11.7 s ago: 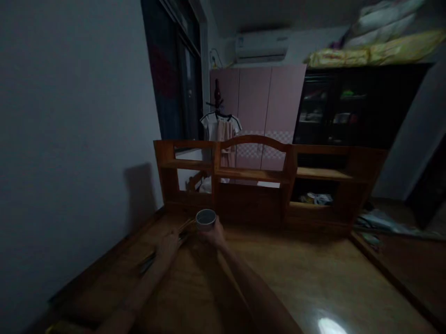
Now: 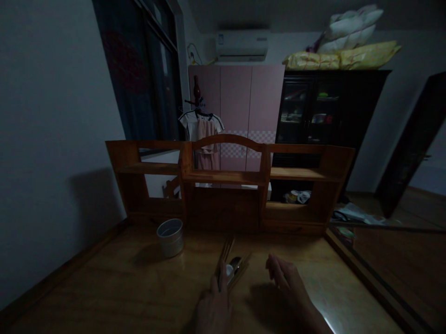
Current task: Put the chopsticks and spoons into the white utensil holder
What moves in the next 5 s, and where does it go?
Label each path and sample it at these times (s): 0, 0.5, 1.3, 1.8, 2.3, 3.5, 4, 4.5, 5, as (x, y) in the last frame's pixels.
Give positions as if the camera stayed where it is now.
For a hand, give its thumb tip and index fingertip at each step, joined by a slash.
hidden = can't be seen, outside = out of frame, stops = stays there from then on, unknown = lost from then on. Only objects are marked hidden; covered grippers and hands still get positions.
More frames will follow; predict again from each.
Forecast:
white utensil holder: (171, 238) (171, 238) (171, 238) (171, 236) (203, 239) (272, 254) stops
bunch of wooden chopsticks: (227, 262) (231, 276) (219, 287) stops
white ceramic spoon: (229, 273) (231, 280) (225, 298) stops
left hand: (225, 295)/(226, 266) (226, 297)/(228, 269) (190, 255)/(193, 253) (176, 239)/(154, 228) (216, 251)/(200, 222) (236, 289)/(241, 286) (222, 253)/(221, 256) (206, 246)/(208, 253) (205, 245)/(210, 253)
right hand: (273, 259)/(269, 274) (272, 260)/(269, 273) (270, 263)/(263, 259) (266, 261)/(267, 263) (259, 271)/(264, 241) (267, 271)/(273, 244) (292, 253)/(301, 239) (253, 280)/(255, 298) (250, 285)/(248, 303)

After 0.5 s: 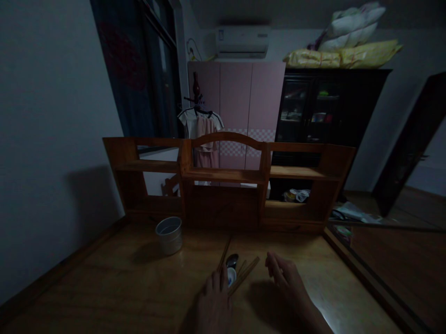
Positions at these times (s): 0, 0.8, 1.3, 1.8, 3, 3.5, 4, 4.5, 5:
white utensil holder: (169, 236) (169, 236) (170, 234) (202, 237) (271, 252) stops
bunch of wooden chopsticks: (230, 274) (219, 285) stops
white ceramic spoon: (231, 277) (224, 295) stops
left hand: (225, 294)/(227, 267) (189, 253)/(192, 251) (175, 237)/(153, 226) (216, 248)/(200, 220) (235, 286)/(240, 283) (221, 250)/(220, 253) (206, 244)/(208, 251) (205, 242)/(209, 251) (215, 248)/(213, 250)
right hand: (271, 258)/(268, 271) (269, 261)/(263, 257) (266, 259)/(266, 261) (259, 269)/(264, 239) (266, 269)/(272, 242) (291, 252)/(301, 238) (253, 278)/(254, 296) (250, 283)/(248, 300) (247, 285)/(251, 302)

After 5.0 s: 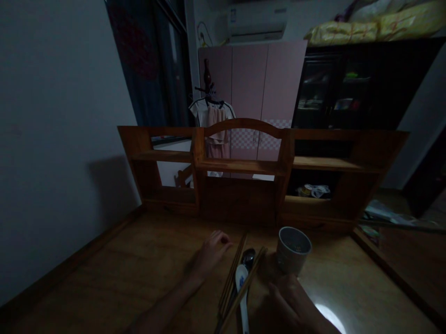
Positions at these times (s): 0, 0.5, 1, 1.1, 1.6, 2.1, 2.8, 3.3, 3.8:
bunch of wooden chopsticks: (236, 288) (236, 288) (236, 288) (254, 290) (247, 290) (237, 274) (223, 241) (233, 276) (206, 269)
left hand: (231, 243)/(228, 244) (234, 246)/(239, 245) (254, 279)/(246, 274) (254, 280)/(245, 276) (249, 271)/(244, 276) (243, 258)/(240, 264) (226, 239)/(226, 241) (235, 258)/(241, 251) (232, 249)/(240, 247)
right hand: (269, 286)/(273, 304) (264, 294)/(276, 313) (261, 296)/(272, 312) (261, 295)/(271, 311) (262, 285)/(270, 303) (259, 286)/(269, 308) (260, 286)/(272, 308) (251, 262)/(247, 248) (234, 231)/(231, 231)

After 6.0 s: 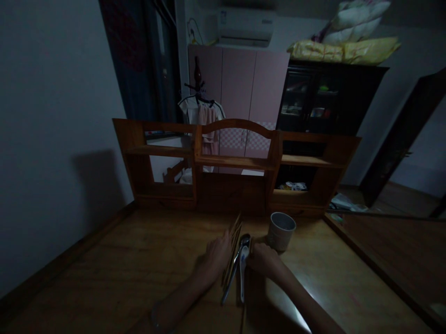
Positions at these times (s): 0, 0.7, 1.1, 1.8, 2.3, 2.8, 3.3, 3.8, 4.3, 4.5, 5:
bunch of wooden chopsticks: (232, 243) (250, 227) (280, 251) (281, 255) (284, 257) (284, 257) (283, 257) (288, 259) (284, 259) (286, 259) (287, 262)
left hand: (231, 239)/(231, 236) (257, 239)/(258, 241) (278, 267)/(282, 261) (282, 277)/(287, 273) (227, 250)/(226, 250) (254, 241)/(252, 239) (283, 268)/(284, 264) (224, 244)/(221, 245) (239, 234)/(235, 236) (247, 232)/(241, 228) (246, 219)/(242, 218)
right hand: (252, 259)/(253, 257) (274, 236)/(274, 240) (286, 250)/(285, 251) (284, 258)/(283, 261) (286, 259)/(284, 260) (287, 257)/(284, 259) (288, 258)/(285, 262) (292, 257)/(288, 260) (288, 256)/(284, 260) (288, 258)/(284, 260) (290, 259)/(287, 264)

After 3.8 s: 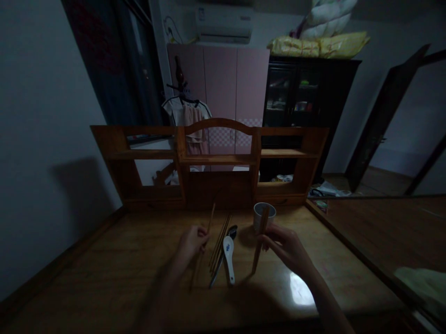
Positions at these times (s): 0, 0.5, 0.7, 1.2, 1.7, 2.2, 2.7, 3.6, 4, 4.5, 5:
bunch of wooden chopsticks: (261, 239) (258, 239) (258, 239) (260, 242) (258, 238) (256, 240) (254, 241) (260, 244) (258, 244) (274, 206) (284, 233)
left hand: (211, 236)/(208, 237) (225, 226)/(222, 228) (233, 224)/(228, 221) (230, 212)/(227, 211) (252, 216)/(254, 212) (258, 234)/(261, 227) (259, 236)/(261, 228) (268, 238)/(269, 233) (267, 244)/(268, 239) (249, 240)/(251, 242) (216, 230)/(212, 232)
right hand: (263, 237)/(261, 240) (260, 237)/(258, 241) (260, 238)/(258, 241) (262, 239)/(260, 243) (261, 238)/(258, 241) (259, 240)/(256, 245) (256, 244)/(254, 249) (264, 213)/(257, 208) (261, 212)/(258, 212) (308, 165)/(304, 166) (300, 188)/(296, 187)

